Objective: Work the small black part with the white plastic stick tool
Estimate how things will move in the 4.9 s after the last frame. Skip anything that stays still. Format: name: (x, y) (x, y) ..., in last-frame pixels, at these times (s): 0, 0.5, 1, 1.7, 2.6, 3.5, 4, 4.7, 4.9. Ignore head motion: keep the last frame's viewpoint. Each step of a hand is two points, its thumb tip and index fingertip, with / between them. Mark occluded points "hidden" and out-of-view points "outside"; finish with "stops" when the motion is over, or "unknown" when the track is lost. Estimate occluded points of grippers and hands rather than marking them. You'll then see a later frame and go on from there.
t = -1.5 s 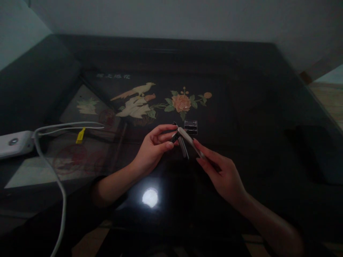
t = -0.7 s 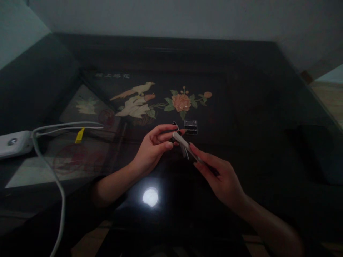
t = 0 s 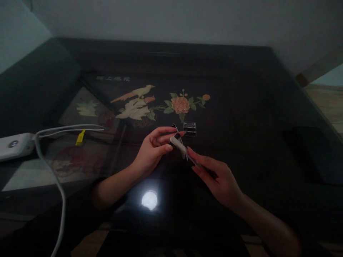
white plastic stick tool: (185, 151) (190, 145) (185, 152) (191, 145) (190, 145) (186, 150) (190, 145) (187, 148) (191, 145)
right hand: (193, 168)/(185, 149) (197, 161)/(188, 144) (193, 167)/(184, 148) (197, 160)/(190, 143) (197, 161)/(189, 143) (195, 166)/(186, 147) (197, 161)/(189, 143) (196, 164)/(187, 146) (198, 160)/(190, 143)

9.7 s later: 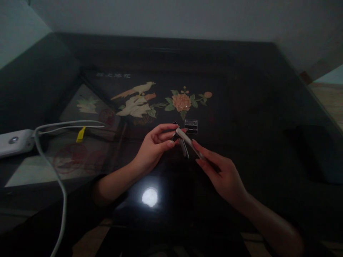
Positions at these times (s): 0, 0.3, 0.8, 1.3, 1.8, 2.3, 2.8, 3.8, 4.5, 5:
white plastic stick tool: (190, 144) (191, 143) (187, 147) (193, 142) (187, 146) (210, 135) (209, 138) (213, 143) (217, 135) (217, 135)
small black razor cartridge: (175, 136) (175, 135) (177, 134) (176, 135) (177, 133) (176, 132) (177, 134) (182, 141) (191, 152) (195, 148)
left hand: (178, 143)/(177, 128) (178, 144)/(177, 128) (179, 142)/(177, 127) (178, 143)/(177, 127) (179, 142)/(177, 126) (179, 140)/(175, 124) (182, 144)/(179, 128) (187, 150)/(185, 131) (193, 157)/(192, 145) (190, 148)/(188, 145)
right hand: (198, 159)/(190, 141) (198, 159)/(190, 140) (196, 164)/(187, 145) (199, 158)/(192, 140) (196, 163)/(187, 144) (210, 146)/(205, 129) (210, 146)/(206, 130) (209, 139)/(210, 124) (194, 153)/(183, 150) (199, 150)/(193, 147)

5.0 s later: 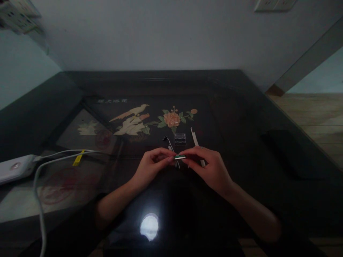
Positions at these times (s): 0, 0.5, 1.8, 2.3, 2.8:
small black razor cartridge: (180, 157) (179, 162) (180, 134) (180, 134) hidden
left hand: (175, 158)/(175, 156) (176, 163)/(177, 162) (177, 146)/(177, 135) (177, 146)/(176, 135) (177, 137)/(179, 136)
right hand: (183, 159)/(178, 157) (182, 160)/(180, 164) (180, 134)/(181, 135) (182, 130)/(182, 131) (184, 144)/(182, 134)

